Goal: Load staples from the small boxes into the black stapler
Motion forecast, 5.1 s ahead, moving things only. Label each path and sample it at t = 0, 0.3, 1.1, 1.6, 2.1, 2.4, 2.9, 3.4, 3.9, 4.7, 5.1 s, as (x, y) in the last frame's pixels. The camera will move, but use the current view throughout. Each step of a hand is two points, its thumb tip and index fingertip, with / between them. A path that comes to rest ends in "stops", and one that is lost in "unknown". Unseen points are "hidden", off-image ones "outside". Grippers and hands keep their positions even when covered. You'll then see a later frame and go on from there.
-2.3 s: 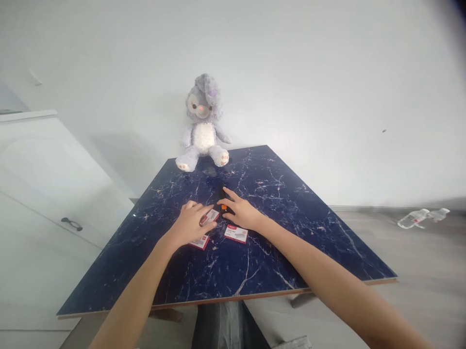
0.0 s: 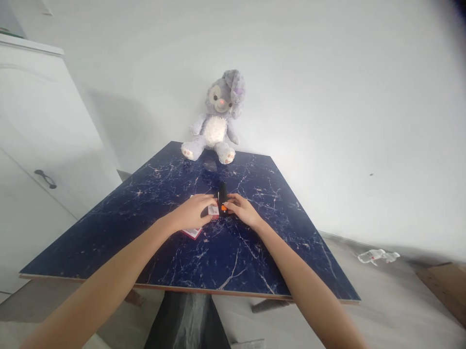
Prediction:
red and white staple box: (192, 232) (192, 232) (197, 227) (209, 204) (213, 202) (213, 199) (213, 198) (212, 198) (213, 203) stops
left hand: (214, 216)/(219, 205) (214, 219)/(219, 197) (199, 235)/(204, 222) (209, 216)/(218, 199) (212, 209)/(218, 195) (212, 207)/(213, 194) (211, 206)/(205, 195) (210, 208)/(210, 196) (214, 217)/(216, 192) (214, 220)/(218, 190) (197, 203)/(199, 191)

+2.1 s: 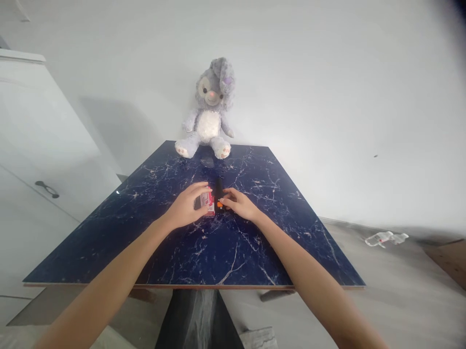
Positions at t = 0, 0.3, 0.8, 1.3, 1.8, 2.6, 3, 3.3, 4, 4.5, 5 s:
small white box with black print: (192, 200) (192, 200) (192, 200) (192, 200) hidden hidden (191, 196) (199, 189) (209, 191) stops
left hand: (207, 206)/(213, 191) (206, 204)/(206, 190) (205, 202)/(198, 192) (205, 205)/(204, 193) (211, 213)/(211, 188) (211, 216)/(213, 186) (193, 200)/(195, 188) (197, 194)/(202, 187) (209, 219)/(210, 186) stops

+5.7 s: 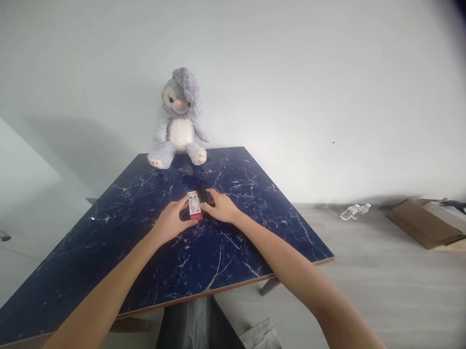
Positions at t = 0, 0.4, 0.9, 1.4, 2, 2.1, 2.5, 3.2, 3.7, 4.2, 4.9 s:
black stapler with orange tip: (203, 197) (205, 196) (220, 185) (262, 174) (262, 178) stops
red and white staple box: (197, 219) (197, 218) (214, 205) (256, 188) stops
red and white staple box: (196, 215) (197, 214) (214, 202) (256, 186) stops
red and white staple box: (194, 207) (195, 205) (212, 195) (255, 180) stops
small white box with black print: (193, 195) (194, 195) (209, 187) (251, 174) stops
left hand: (198, 220)/(190, 193) (198, 219)/(190, 193) (215, 208)/(209, 187) (258, 191)/(253, 179) (239, 188)/(233, 173) (222, 193)/(217, 178) (203, 203)/(203, 199) (191, 196)/(184, 182) (197, 202)/(195, 193) (196, 200)/(194, 192) (173, 199)/(167, 212)
right hand: (201, 205)/(204, 190) (201, 203)/(207, 191) (217, 190)/(224, 186) (263, 174)/(261, 173) (250, 178)/(248, 171) (238, 185)/(236, 176) (221, 199)/(219, 198) (221, 200)/(219, 187) (221, 200)/(218, 195) (222, 198)/(218, 195) (264, 175)/(274, 168)

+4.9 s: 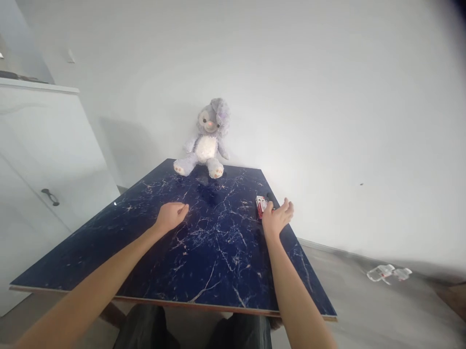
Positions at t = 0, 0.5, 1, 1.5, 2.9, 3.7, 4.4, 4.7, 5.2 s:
black stapler with orange tip: (270, 202) (260, 202) (207, 197) (170, 197) (170, 199) (172, 202) (168, 207) (168, 206) (173, 204)
red and white staple box: (261, 215) (249, 216) (196, 211) hidden (157, 209) hidden hidden hidden hidden
red and white staple box: (261, 211) (249, 212) (196, 207) hidden (157, 206) hidden hidden hidden hidden
red and white staple box: (262, 207) (250, 207) (195, 201) (159, 195) (156, 200) (158, 200) (155, 200) (155, 205) (157, 199)
small white box with black print: (260, 200) (249, 200) (200, 194) (169, 189) (165, 192) (165, 195) stops
left hand: (184, 205)/(176, 216) (169, 201)/(158, 211) (160, 193)/(159, 204) (159, 197)/(159, 194) (165, 215)/(163, 192) (160, 201)/(163, 195) (158, 198)/(159, 192) (151, 198)/(153, 195) (156, 198)/(161, 198)
right hand: (272, 204)/(283, 199) (258, 206)/(262, 203) (202, 201)/(207, 198) (178, 193)/(182, 190) unknown

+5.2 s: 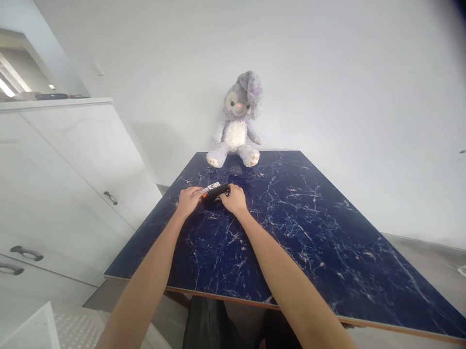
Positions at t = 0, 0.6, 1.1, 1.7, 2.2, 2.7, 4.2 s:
black stapler with orange tip: (216, 195) (218, 196) (217, 194) (223, 195) (226, 195) stops
red and white staple box: (202, 192) (201, 191) (198, 190) (192, 185) (199, 180) (216, 189) (224, 194)
left hand: (201, 191)/(204, 190) (203, 192)/(201, 186) (198, 191)/(198, 188) (191, 184)/(190, 180) (198, 184)/(196, 176) (213, 191)/(213, 185) (221, 200)/(221, 191)
right hand: (224, 194)/(226, 190) (242, 190)/(239, 182) (241, 200)/(231, 191) (243, 191)/(238, 187) (242, 186)/(243, 184) (235, 186)/(235, 184) (237, 186)/(234, 186)

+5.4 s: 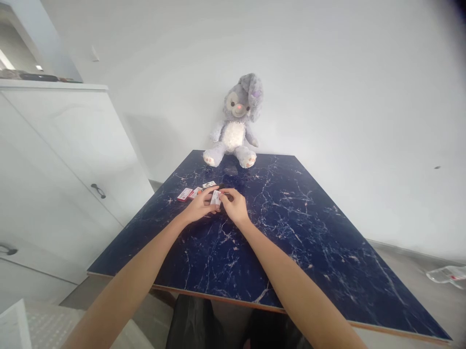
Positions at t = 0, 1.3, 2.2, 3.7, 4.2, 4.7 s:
red and white staple box: (216, 199) (207, 213) (200, 218) stops
left hand: (220, 206)/(219, 187) (202, 194)/(207, 191) (190, 195)/(194, 192) (202, 193)/(198, 200) (214, 212)/(215, 190) (206, 194)/(208, 191)
right hand: (223, 195)/(219, 192) (208, 215)/(214, 210) (214, 204)/(215, 199) (217, 206)/(221, 187) (222, 205)/(226, 185) (222, 206)/(230, 184)

